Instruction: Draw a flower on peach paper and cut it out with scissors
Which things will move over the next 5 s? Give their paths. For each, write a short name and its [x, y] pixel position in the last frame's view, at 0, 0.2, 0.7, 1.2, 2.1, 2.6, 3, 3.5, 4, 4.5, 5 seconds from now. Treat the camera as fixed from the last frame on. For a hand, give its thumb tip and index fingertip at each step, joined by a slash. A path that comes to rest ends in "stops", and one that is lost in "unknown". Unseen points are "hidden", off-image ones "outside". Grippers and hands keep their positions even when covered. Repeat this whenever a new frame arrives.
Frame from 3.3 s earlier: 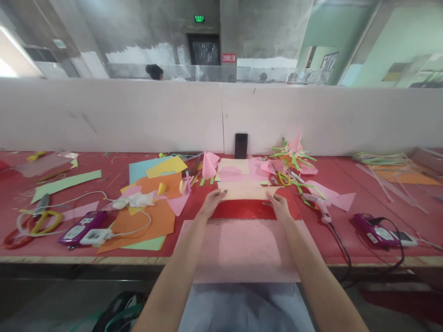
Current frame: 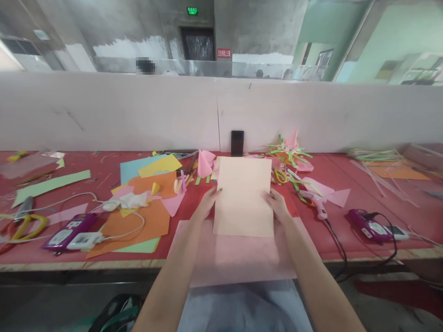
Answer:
peach paper sheet: [244, 196] [241, 199] [247, 204] [245, 205] [242, 196] [250, 187] stops
left hand: [221, 191]/[223, 187] [226, 194]/[226, 192] [225, 197]/[226, 195] [220, 191]/[221, 195] [217, 188]/[215, 189] [223, 186]/[224, 192] [235, 193]/[234, 193] [236, 194]/[233, 199] stops
right hand: [264, 193]/[262, 192] [264, 195]/[262, 191] [267, 199]/[267, 196] [269, 194]/[269, 198] [259, 201]/[257, 194] unknown

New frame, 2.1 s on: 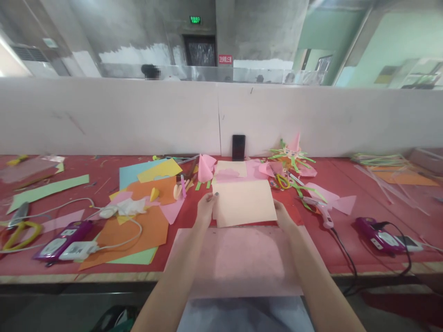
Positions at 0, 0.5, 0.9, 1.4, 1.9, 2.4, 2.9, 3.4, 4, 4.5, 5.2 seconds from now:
peach paper sheet: [244, 203] [252, 193] [254, 192] [254, 194] [252, 194] [253, 193] stops
left hand: [218, 195]/[216, 196] [224, 193]/[225, 198] [236, 200]/[236, 199] [238, 201]/[235, 206] [239, 202]/[236, 208] [240, 204]/[236, 209] [240, 202]/[236, 208] [243, 205]/[240, 212] [246, 207]/[242, 214] [243, 203]/[240, 209] [242, 203]/[240, 211]

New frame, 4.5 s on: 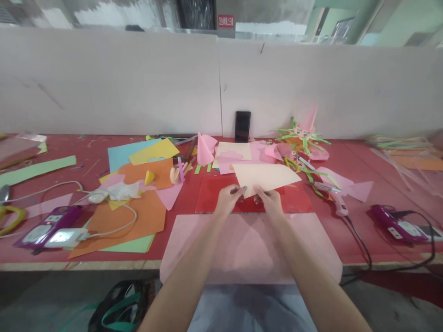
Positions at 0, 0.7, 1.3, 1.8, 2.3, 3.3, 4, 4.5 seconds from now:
peach paper sheet: [263, 177] [263, 178] [264, 177] [264, 177] [266, 176] [245, 161] [274, 212] [269, 213]
left hand: [247, 188]/[243, 194] [247, 188]/[244, 196] [247, 188]/[244, 196] [247, 188]/[245, 195] [240, 190]/[245, 175] [234, 185]/[238, 189] [246, 197]/[243, 203] [245, 192]/[242, 200]
right hand: [255, 186]/[256, 198] [255, 187]/[256, 196] [254, 187]/[256, 197] [254, 187]/[255, 196] [258, 186]/[259, 197] [275, 178]/[268, 181] [260, 185]/[259, 186] [248, 183]/[249, 189]

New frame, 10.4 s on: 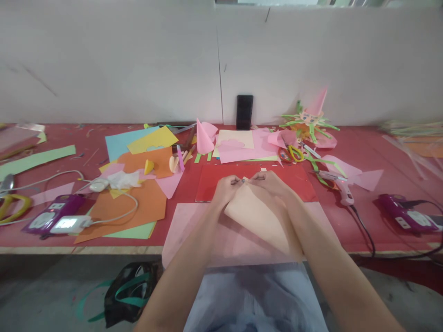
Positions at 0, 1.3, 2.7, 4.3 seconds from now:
peach paper sheet: [260, 216] [260, 217] [263, 213] [265, 198]
left hand: [244, 181]/[242, 187] [247, 184]/[245, 188] [248, 191]/[247, 190] [239, 175]/[233, 184]
right hand: [249, 182]/[249, 184] [248, 180]/[247, 183] [251, 177]/[251, 178] [261, 163]/[262, 166]

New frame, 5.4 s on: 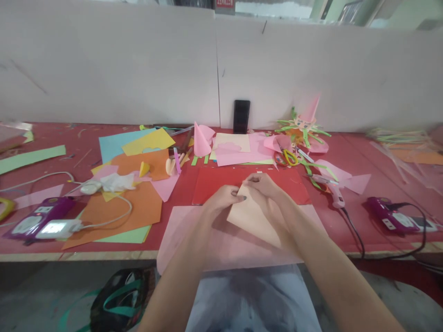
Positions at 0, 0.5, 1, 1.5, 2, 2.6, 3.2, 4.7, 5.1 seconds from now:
peach paper sheet: [257, 215] [264, 207] [260, 203] [259, 202] [258, 202] [254, 202] [252, 198] stops
right hand: [245, 183]/[246, 185] [256, 172]/[257, 175] [257, 167]/[258, 171] [258, 167]/[258, 169] [259, 166]/[259, 169] [260, 166]/[259, 169] [262, 165]/[261, 168] [269, 168]/[266, 172] [271, 168]/[269, 171]

